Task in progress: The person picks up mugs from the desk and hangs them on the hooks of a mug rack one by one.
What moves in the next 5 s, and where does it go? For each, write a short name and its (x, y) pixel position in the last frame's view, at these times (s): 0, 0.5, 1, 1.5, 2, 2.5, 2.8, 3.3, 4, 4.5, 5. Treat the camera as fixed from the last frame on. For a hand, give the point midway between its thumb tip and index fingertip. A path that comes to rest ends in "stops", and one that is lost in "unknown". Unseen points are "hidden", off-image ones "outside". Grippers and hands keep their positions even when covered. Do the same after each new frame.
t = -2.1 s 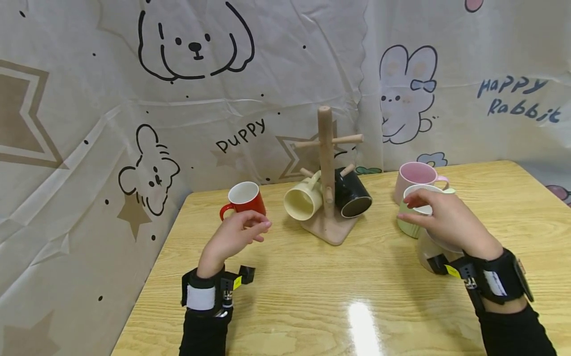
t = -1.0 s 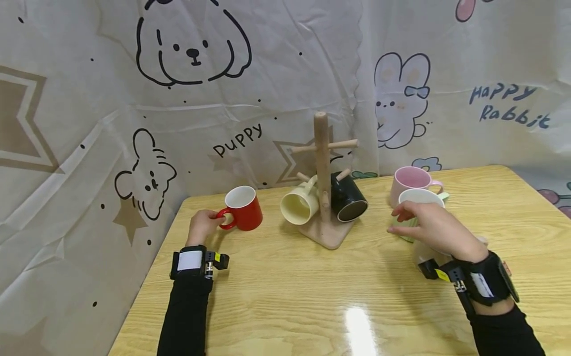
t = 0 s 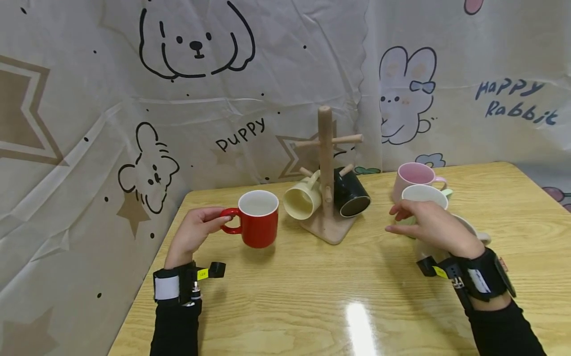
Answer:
red mug: (258, 219) (311, 223) (331, 228) (338, 240) (341, 243) (342, 244) (342, 243) (348, 228) (344, 224) (335, 220) (333, 217)
left hand: (229, 212) (274, 214) (293, 217) (301, 229) (304, 228) (307, 230) (301, 226) (272, 214) (274, 216) stops
right hand: (379, 223) (381, 221) (383, 221) (378, 208) (338, 221) (329, 230) (329, 228) (339, 217) (337, 211) (328, 214) (325, 216)

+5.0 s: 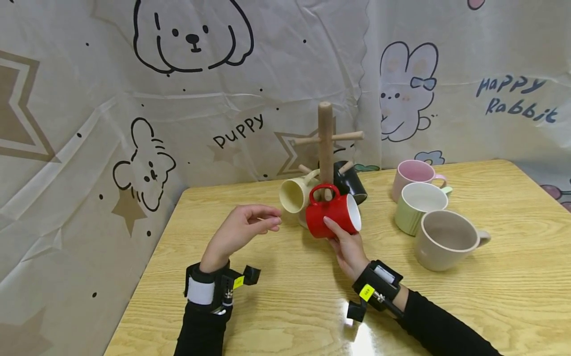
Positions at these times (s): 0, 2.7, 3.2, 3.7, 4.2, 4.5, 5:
large beige mug: (446, 240) (447, 243) (452, 218) (365, 205) (329, 214) (327, 213) (312, 227)
left hand: (275, 216) (266, 216) (265, 215) (264, 215) (265, 216) (269, 213) (292, 209)
right hand: (324, 214) (468, 230) (474, 205) (395, 190) (360, 198) (358, 202) (345, 211)

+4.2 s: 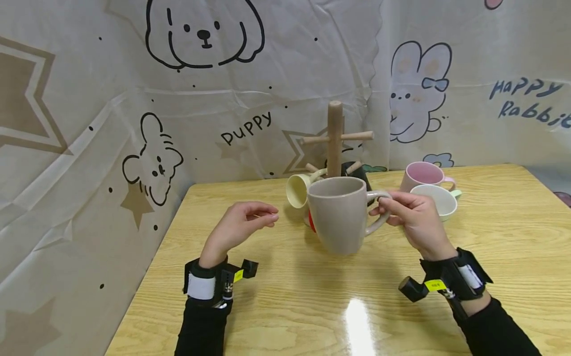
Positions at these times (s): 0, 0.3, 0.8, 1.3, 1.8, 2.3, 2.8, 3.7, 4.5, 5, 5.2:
large beige mug: (338, 214) (336, 213) (321, 227) (318, 228) (306, 218) (274, 170) (280, 168) (307, 168) stops
left hand: (272, 214) (276, 211) (300, 208) (311, 210) (298, 201) (261, 162) (265, 159) (291, 164) (292, 169) (271, 181) (262, 197)
right hand: (369, 198) (366, 203) (353, 212) (348, 211) (366, 197) (382, 194) (378, 197) (364, 206) (360, 210) (362, 206) (368, 187)

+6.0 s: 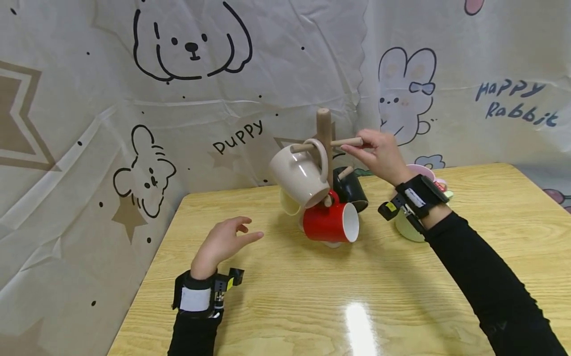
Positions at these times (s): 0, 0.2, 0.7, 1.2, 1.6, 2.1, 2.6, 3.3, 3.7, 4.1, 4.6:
red mug: (330, 222) (330, 222) (327, 221) (315, 220) stops
large beige mug: (300, 175) (300, 175) (301, 168) (305, 162) stops
pale green ribbed mug: (410, 227) (410, 227) (410, 227) (410, 227) (410, 227) (410, 227) (410, 227) (410, 227) (423, 220) (421, 219) (425, 202)
black mug: (351, 189) (351, 189) (354, 197) (353, 215) (353, 218) (361, 217) stops
right hand: (342, 153) (341, 152) (344, 154) (334, 160) (330, 162) (375, 189) (445, 186) (440, 198) (444, 208) (442, 206) (453, 187)

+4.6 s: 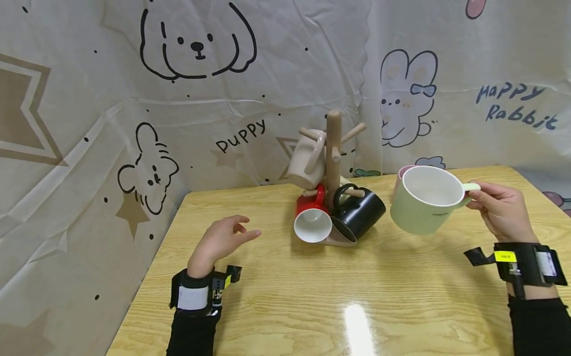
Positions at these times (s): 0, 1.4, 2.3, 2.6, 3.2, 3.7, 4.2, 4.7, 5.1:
pale green ribbed mug: (426, 200) (332, 239) (323, 245) (322, 245) (309, 198) (310, 192) (315, 189) (323, 188) (326, 188)
right hand: (453, 187) (362, 226) (350, 231) (349, 229) (375, 209) (372, 212) (371, 216) (370, 217) (367, 219)

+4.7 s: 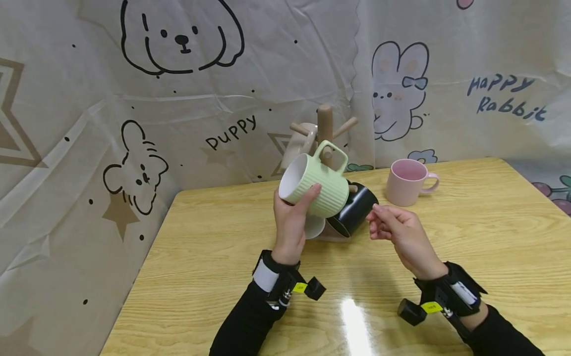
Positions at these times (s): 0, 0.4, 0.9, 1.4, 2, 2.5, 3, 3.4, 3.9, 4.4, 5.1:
red mug: (313, 226) (313, 226) (313, 226) (313, 226) (313, 226) (313, 226) (313, 226) (306, 222) (297, 212) (300, 198) (299, 187)
large beige mug: (298, 143) (298, 143) (298, 143) (298, 143) (298, 143) (298, 143) (298, 143) (300, 144) (310, 143) (350, 141) (373, 167)
pale green ribbed mug: (315, 185) (318, 185) (319, 185) (319, 185) (319, 185) (319, 185) (319, 185) (319, 187) (307, 184) (295, 169) (296, 158)
wooden mug rack: (326, 156) (326, 156) (326, 156) (326, 156) (326, 156) (326, 156) (326, 156) (326, 157) (328, 164) (326, 175) (320, 179)
black mug: (353, 211) (353, 211) (353, 211) (353, 211) (353, 211) (353, 211) (353, 211) (356, 211) (349, 218) (325, 224) (298, 220)
pale yellow mug: hidden hidden hidden hidden hidden hidden hidden hidden (349, 185) (354, 201) (341, 223)
left hand: (300, 181) (298, 183) (273, 184) (247, 192) (260, 220) (261, 220) (262, 224) stops
right hand: (362, 213) (359, 216) (359, 215) (358, 215) (361, 224) (357, 143) (333, 134) (329, 137) (335, 144) (340, 158) (317, 160)

